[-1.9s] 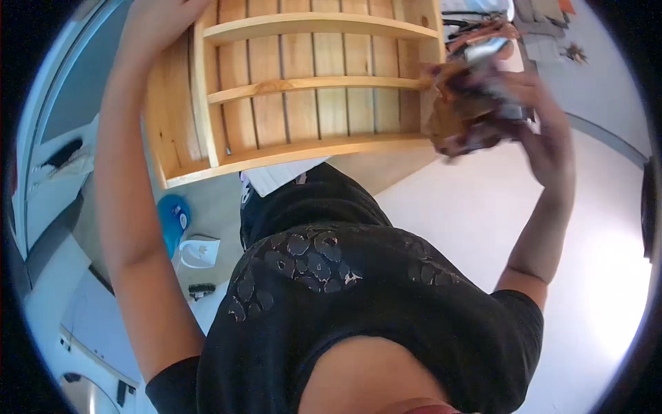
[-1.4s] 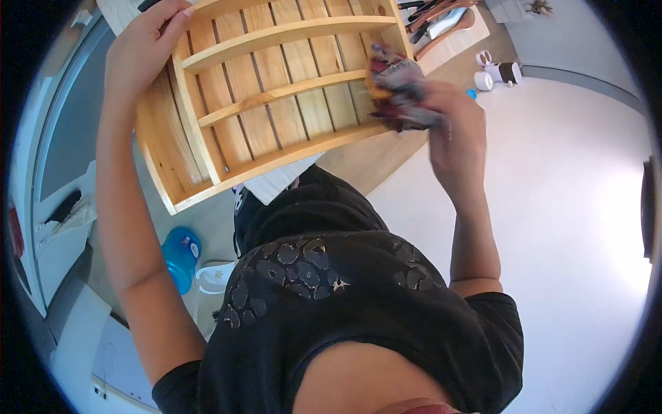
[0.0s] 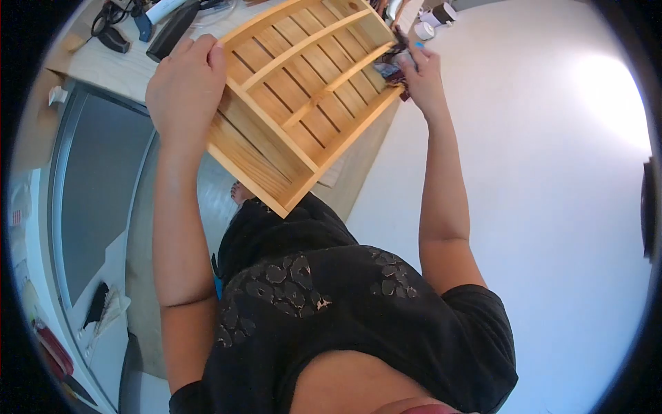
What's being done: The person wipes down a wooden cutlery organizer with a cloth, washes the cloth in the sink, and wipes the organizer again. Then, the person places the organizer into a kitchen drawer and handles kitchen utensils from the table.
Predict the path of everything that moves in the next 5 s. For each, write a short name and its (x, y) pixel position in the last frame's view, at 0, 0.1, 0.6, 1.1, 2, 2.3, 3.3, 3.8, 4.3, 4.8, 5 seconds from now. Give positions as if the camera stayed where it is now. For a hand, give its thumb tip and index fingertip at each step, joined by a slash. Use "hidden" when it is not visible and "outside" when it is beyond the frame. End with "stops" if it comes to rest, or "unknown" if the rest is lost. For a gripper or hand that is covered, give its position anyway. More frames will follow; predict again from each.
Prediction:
wooden cutlery organizer: (300, 91) (299, 93) (294, 93) (290, 94) (301, 92) (298, 88) (289, 92) (280, 99) stops
multicolored patchwork cloth: (395, 66) (398, 63) (391, 60) (352, 46) (279, 95) (353, 48) outside outside (347, 4) (346, 0) outside
left hand: (215, 45)/(209, 47) (215, 45)/(208, 48) (213, 45)/(207, 50) (219, 43)/(211, 45) (222, 40)/(214, 41) (213, 37)/(210, 39) (215, 40)/(210, 39) (212, 45)/(206, 45) (204, 51)/(199, 58) (208, 52)/(202, 60) (211, 54)/(204, 60)
right hand: (406, 55)/(408, 45) (405, 53)/(401, 48) (383, 49)/(381, 40) (366, 45)/(362, 32) (289, 105)/(276, 85) (364, 54)/(352, 35) outside outside outside outside outside

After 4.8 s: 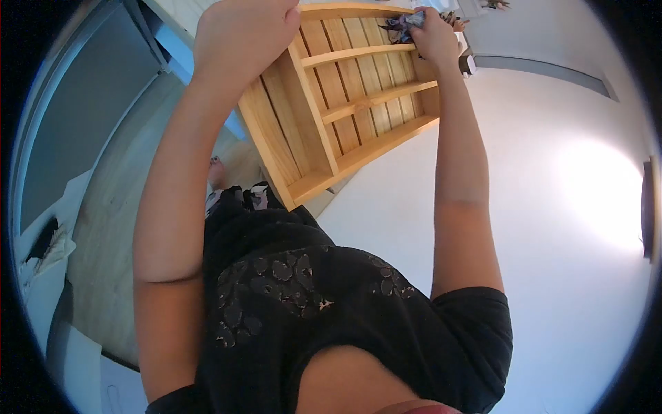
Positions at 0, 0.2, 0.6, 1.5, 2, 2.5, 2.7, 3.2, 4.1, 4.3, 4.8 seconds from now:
wooden cutlery organizer: (335, 91) (334, 90) (331, 89) (332, 93) (335, 98) (344, 92) (346, 95) (346, 103) (359, 103) (352, 98) (350, 99)
multicolored patchwork cloth: (409, 26) (415, 26) (475, 29) (316, 30) (334, 22) (272, 47) (270, 62) (258, 79) (293, 121) (304, 176) (305, 180)
left hand: (292, 9)/(278, 15) (294, 13)/(280, 16) (282, 11)/(271, 15) (242, 21)/(251, 13) (255, 19)/(270, 15) (252, 11)/(261, 17) (255, 11)/(261, 16) (254, 21)/(264, 25) (259, 18)/(266, 18) (253, 18)/(259, 19) (257, 20)/(263, 15)
right hand: (412, 26)/(421, 11) (417, 24)/(436, 16) (479, 20)/(506, 25) (306, 34)/(314, 24) (344, 21)/outside (269, 80)/(254, 51) (270, 92)/(264, 73) (263, 65)/(258, 57) (303, 99)/(300, 89) (305, 161)/(307, 160) (312, 165)/(312, 165)

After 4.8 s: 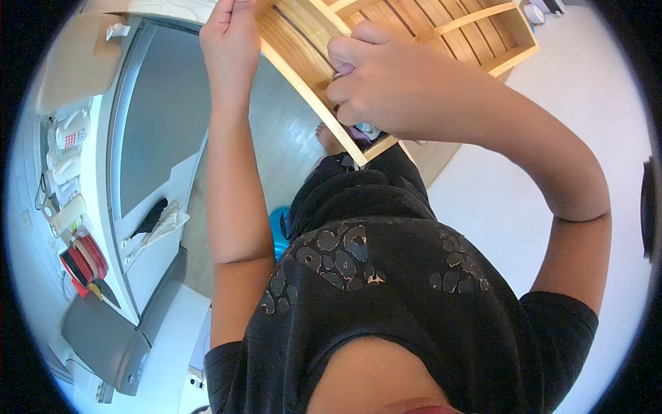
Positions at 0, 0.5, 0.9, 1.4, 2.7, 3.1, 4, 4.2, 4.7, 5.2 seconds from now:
wooden cutlery organizer: (398, 29) (405, 30) (403, 33) (403, 32) (378, 247) (389, 230) (525, 198) (462, 111) (373, 15) (341, 11)
multicolored patchwork cloth: (360, 126) (363, 131) (499, 135) (515, 206) (541, 207) (539, 201) (536, 195) (535, 192) (507, 153) (554, 79)
left hand: outside outside outside (317, 87)/(331, 72) (249, 282)/(248, 246) (239, 279)/(243, 238) (380, 178)/(414, 200) (335, 149)/(352, 161) (258, 76)/(235, 47) (230, 72)/(228, 58)
right hand: (365, 108)/(366, 109) (369, 110)/(357, 115) (550, 137)/(531, 108) (529, 201)/(527, 185) (554, 206)/(552, 192) (552, 197)/(550, 183) (548, 194)/(549, 180) (547, 192)/(546, 178) (523, 149)/(519, 131) (578, 79)/(569, 55)

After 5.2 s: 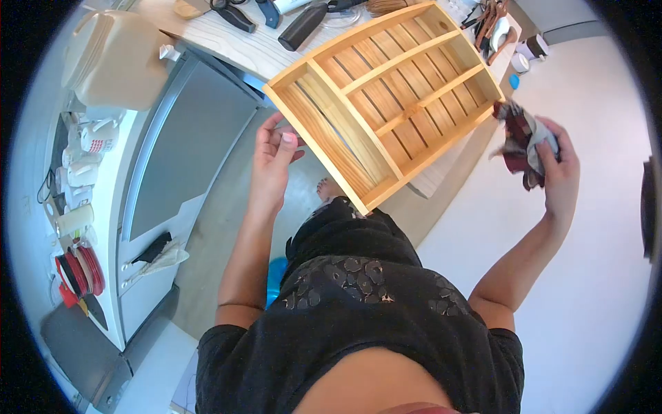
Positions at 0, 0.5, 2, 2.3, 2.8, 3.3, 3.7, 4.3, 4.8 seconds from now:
wooden cutlery organizer: (385, 98) (377, 96) (404, 107) (410, 103) (410, 103) (410, 102) (404, 100) (442, 39) (442, 39)
multicolored patchwork cloth: (525, 143) (336, 64) (397, 203) (476, 215) (493, 191) (373, 42) (405, 17) (514, 97) (517, 125)
left hand: (295, 131)/(284, 115) (300, 123)/(284, 107) (285, 107)/(297, 112) (268, 128)/(285, 124) (262, 219)/(239, 211) (331, 161)/(310, 141) (329, 161)/(312, 141) (309, 176)/(314, 162) (267, 243)/(237, 236)
right hand: (543, 139)/(537, 122) (344, 53)/(338, 46) (410, 186)/(399, 188) (495, 199)/(487, 203) (507, 181)/(498, 169) (373, 31)/(376, 24) outside (533, 83)/(533, 62) (558, 112)/(549, 66)

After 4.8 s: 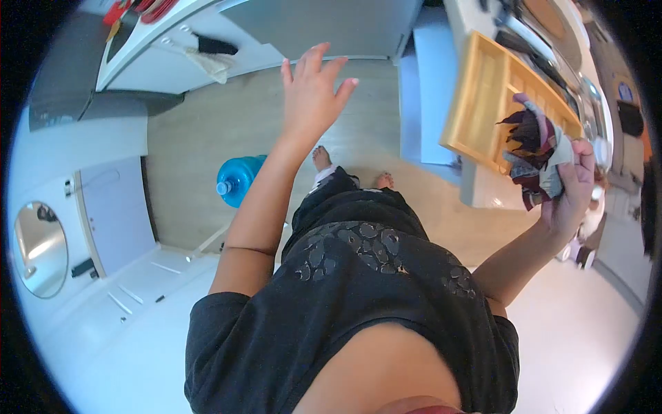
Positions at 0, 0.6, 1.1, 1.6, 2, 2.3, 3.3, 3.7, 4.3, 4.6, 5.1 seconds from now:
multicolored patchwork cloth: (538, 153) (152, 73) (99, 69) (91, 64) (103, 32) (120, 20) (130, 14) (137, 13) (128, 14) stops
left hand: (351, 81)/(342, 59) (134, 88)/(149, 81) (93, 75)/(104, 67) (83, 69)/(89, 63) (102, 32)/(101, 26) (118, 18)/(121, 17) (130, 3)/outside (135, 4)/outside (123, 10)/(128, 7) (129, 15)/(138, 11) (128, 11)/(132, 10)
right hand: (564, 161)/(573, 143) (152, 53)/(155, 50) (106, 71)/(103, 70) (94, 56)/(96, 53) (101, 28)/(104, 26) (119, 3)/(122, 4) (118, 9)/(120, 10) (120, 10)/(122, 9) (124, 7)/(131, 7) (119, 17)/(125, 17) outside

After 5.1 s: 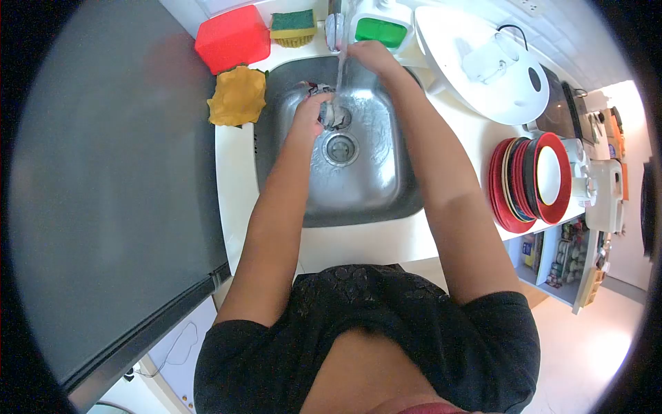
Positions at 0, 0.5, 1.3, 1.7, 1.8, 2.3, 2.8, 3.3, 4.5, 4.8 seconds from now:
multicolored patchwork cloth: (327, 107) (347, 103) (347, 107) (346, 108) (349, 107) (345, 119) (351, 129) (338, 121) (342, 122) (346, 120)
left hand: (331, 92)/(326, 89) (319, 82)/(336, 77) (319, 86)/(340, 84) (315, 83)/(339, 82) (316, 82)/(343, 81) (332, 97)/(347, 98) (340, 100)/(349, 107) (330, 102)/(351, 105) (342, 93)/(360, 91) (340, 94)/(356, 98)
right hand: (340, 43)/(341, 56) outside outside/(399, 2) (387, 3)/(400, 2) (367, 45)/(379, 43) (331, 100)/(344, 111) (349, 97)/(358, 99) (337, 120)/(334, 124) (322, 104)/(337, 111) (335, 93)/(346, 107)

